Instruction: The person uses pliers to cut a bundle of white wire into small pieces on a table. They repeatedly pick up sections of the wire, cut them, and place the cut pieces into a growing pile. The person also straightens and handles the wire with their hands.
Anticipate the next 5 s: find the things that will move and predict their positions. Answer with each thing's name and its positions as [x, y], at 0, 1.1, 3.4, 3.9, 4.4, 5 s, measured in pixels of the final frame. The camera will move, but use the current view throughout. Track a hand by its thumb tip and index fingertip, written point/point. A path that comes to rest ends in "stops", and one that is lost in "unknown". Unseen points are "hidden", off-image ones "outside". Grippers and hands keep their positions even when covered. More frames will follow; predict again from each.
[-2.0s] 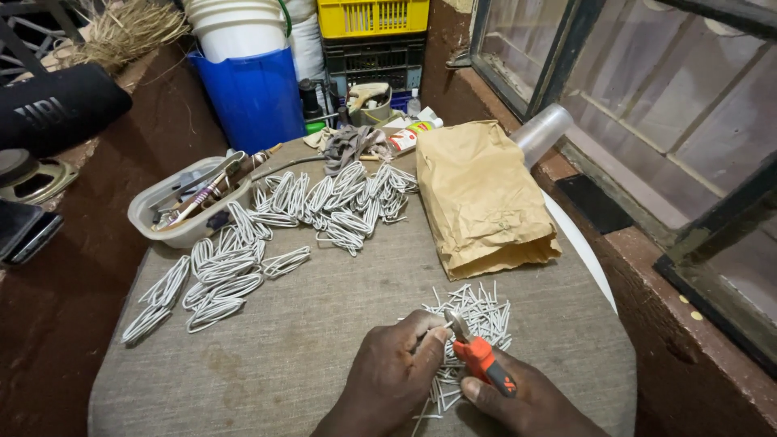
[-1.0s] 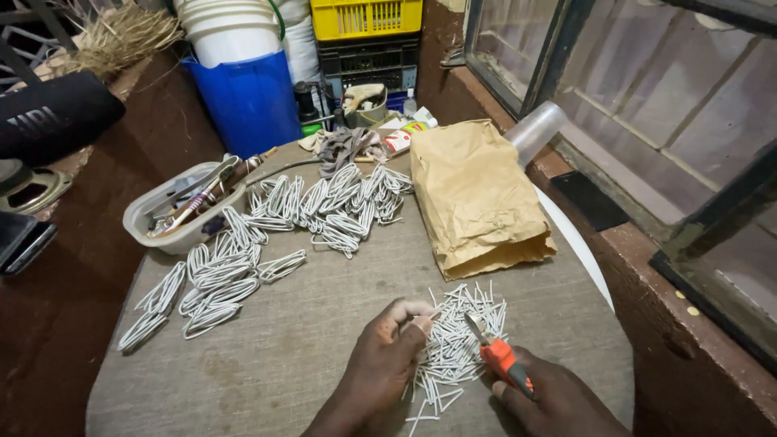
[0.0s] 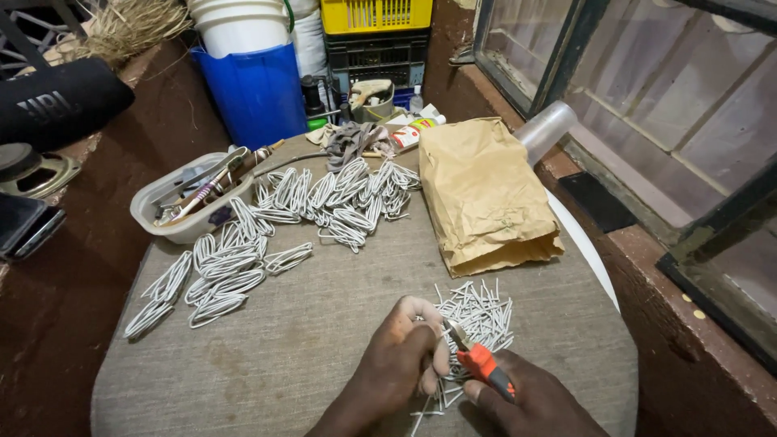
orange-handled cutting pliers: [476, 358] [485, 358] hidden hidden [564, 338] [512, 346]
short length of white wire: [420, 319] [447, 338] hidden hidden hidden hidden
bent length of white wire: hidden hidden hidden [328, 212] [346, 265] [440, 292]
left hand: [436, 328]/[446, 330] [454, 347]/[441, 346] [391, 256]/[382, 256] [336, 229]/[342, 237] [341, 260]/[362, 246] [432, 300]/[444, 283]
right hand: [468, 386]/[460, 357] [467, 368]/[479, 367] unknown

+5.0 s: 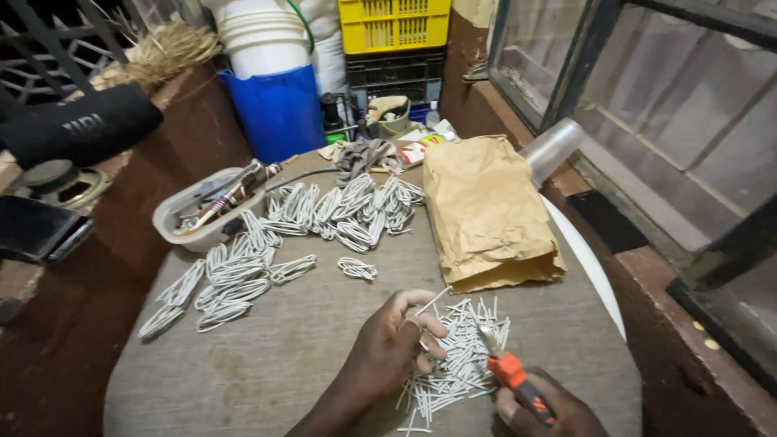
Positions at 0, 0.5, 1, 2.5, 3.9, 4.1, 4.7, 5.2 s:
orange-handled cutting pliers: [506, 368] [484, 361] [486, 363] [487, 364] [522, 387] [527, 397] [491, 372] [485, 373]
bent length of white wire: [429, 310] [445, 352] [446, 362] [447, 351] [487, 366] [491, 376] [442, 350] [446, 346]
left hand: [419, 318]/[434, 301] [448, 339]/[452, 348] [454, 343]/[453, 357] [456, 341]/[463, 354] [468, 386]/[478, 425] [473, 395]/[483, 433] [442, 345]/[456, 374] [441, 347]/[466, 368]
right hand: [502, 400]/[492, 375] [482, 396]/[474, 359] [482, 400]/[474, 353] [481, 395]/[471, 354] [503, 415]/[498, 381] [508, 422]/[503, 387] [480, 400]/[468, 380] [470, 402]/[461, 351]

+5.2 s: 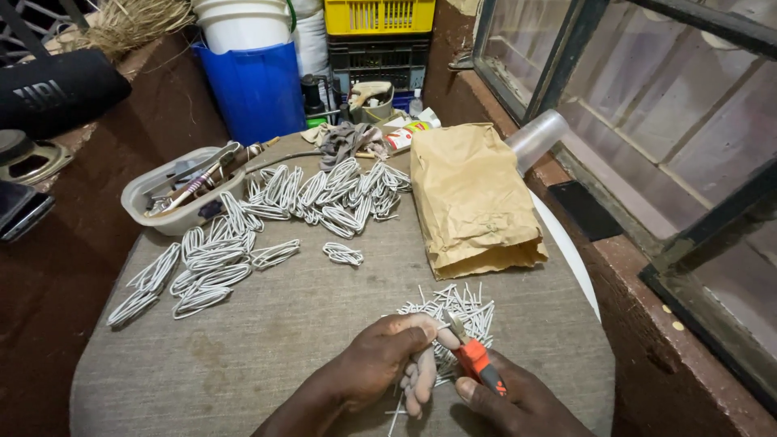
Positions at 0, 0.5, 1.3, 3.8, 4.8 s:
orange-handled cutting pliers: [472, 354] [469, 357] [464, 370] hidden hidden
coiled white wire bundle: [344, 255] [344, 255] [344, 255] [314, 252] [347, 253]
bent length of white wire: [435, 329] [421, 342] [413, 323] hidden hidden
left hand: [431, 330]/[455, 350] [422, 316]/[454, 349] [413, 325]/[416, 321] [323, 255]/[322, 250] [380, 248]/[374, 237]
right hand: [458, 383]/[448, 334] [452, 381]/[444, 342] [463, 395]/[442, 411] [458, 339]/[474, 350] [464, 204]/[378, 213]

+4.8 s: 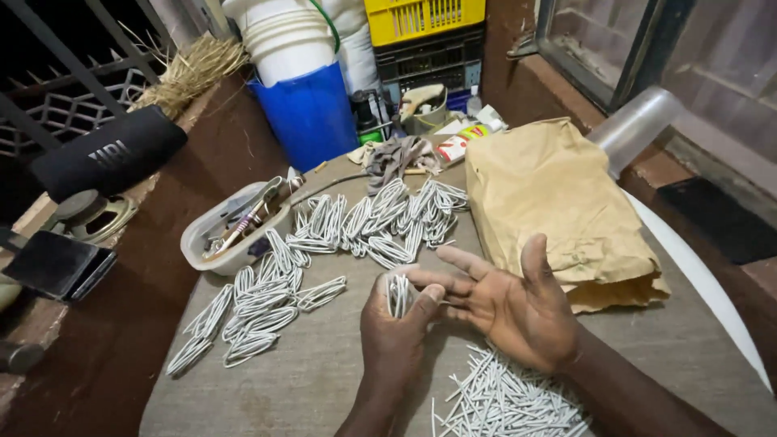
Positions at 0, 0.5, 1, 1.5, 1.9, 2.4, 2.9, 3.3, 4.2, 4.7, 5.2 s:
coiled white wire bundle: [398, 295] [405, 298] [407, 297] [408, 298] [446, 300] [437, 288] [439, 291] [433, 296] [407, 301] [407, 314] [406, 308]
left hand: [437, 287]/[428, 273] [444, 300]/[433, 274] [446, 301]/[433, 282] [442, 304]/[438, 296] [459, 326]/[440, 261] [441, 303]/[443, 283] [452, 314]/[437, 299] [447, 308]/[435, 276] [370, 281]/[416, 286] [385, 281]/[427, 323] [389, 279]/[421, 319]
right hand: [541, 233]/[430, 247] [536, 250]/[434, 254] [536, 261]/[438, 255] [496, 283]/[438, 260] [452, 296]/[440, 281] [456, 283]/[459, 285] [466, 274]/[457, 322] [454, 295]/[451, 322] [442, 315]/[451, 318] [454, 311]/[458, 316] [463, 287]/[443, 339]

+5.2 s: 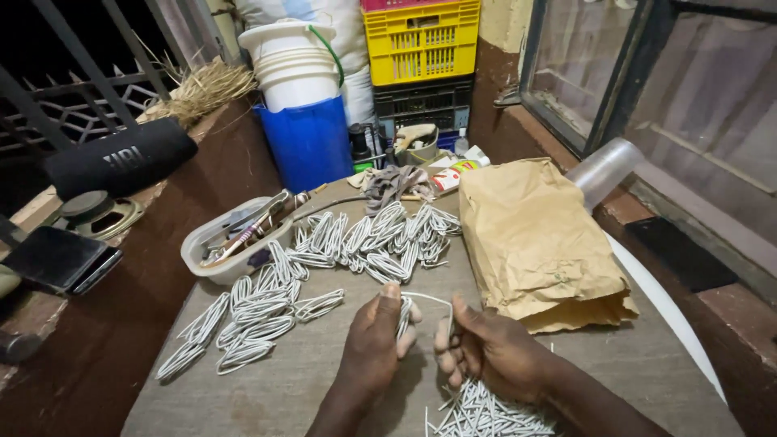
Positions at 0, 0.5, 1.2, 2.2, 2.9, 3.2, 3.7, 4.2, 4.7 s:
coiled white wire bundle: [404, 314] [408, 321] [411, 300] [389, 322] [401, 339] [372, 321] [370, 320] [363, 300] [366, 297]
left hand: [392, 283]/[420, 324] [408, 303]/[409, 338] [384, 294]/[416, 291] [374, 287]/[395, 309] [407, 305]/[413, 330] [361, 281]/[381, 305] [367, 285]/[382, 308] [385, 297]/[392, 279] [387, 303]/[376, 265]
right hand: [458, 297]/[438, 346] [452, 314]/[475, 365] [457, 305]/[440, 329] [437, 340]/[437, 375] [438, 326]/[478, 405] [433, 339]/[429, 402] [439, 334]/[469, 382] [437, 320]/[458, 366] [452, 296]/[475, 336]

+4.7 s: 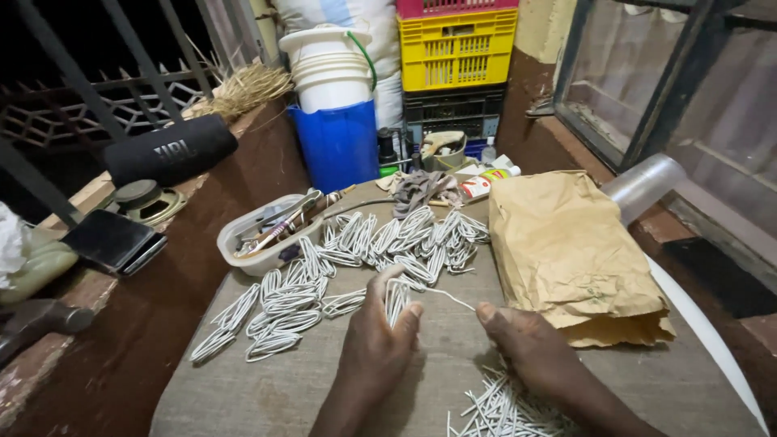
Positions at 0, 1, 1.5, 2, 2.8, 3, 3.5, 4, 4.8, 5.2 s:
coiled white wire bundle: [396, 300] [453, 360] [446, 344] [474, 363] [475, 380] [482, 378] [478, 376] [402, 306] [329, 281] [393, 309]
left hand: [417, 307]/[407, 270] [462, 366]/[477, 350] [469, 352]/[468, 287] [492, 367]/[501, 303] [492, 386]/[511, 323] [502, 389]/[514, 324] [490, 392]/[517, 335] [425, 315]/[417, 285] [344, 276]/[326, 271] [409, 326]/[417, 290]
right hand: [481, 306]/[503, 348] [537, 287]/[550, 298] [574, 259]/[554, 249] [589, 257]/[564, 258] [621, 252]/[580, 275] [635, 251]/[587, 277] [626, 253]/[570, 295] [587, 264]/[565, 266] [512, 300]/[483, 309] [596, 256]/[566, 274]

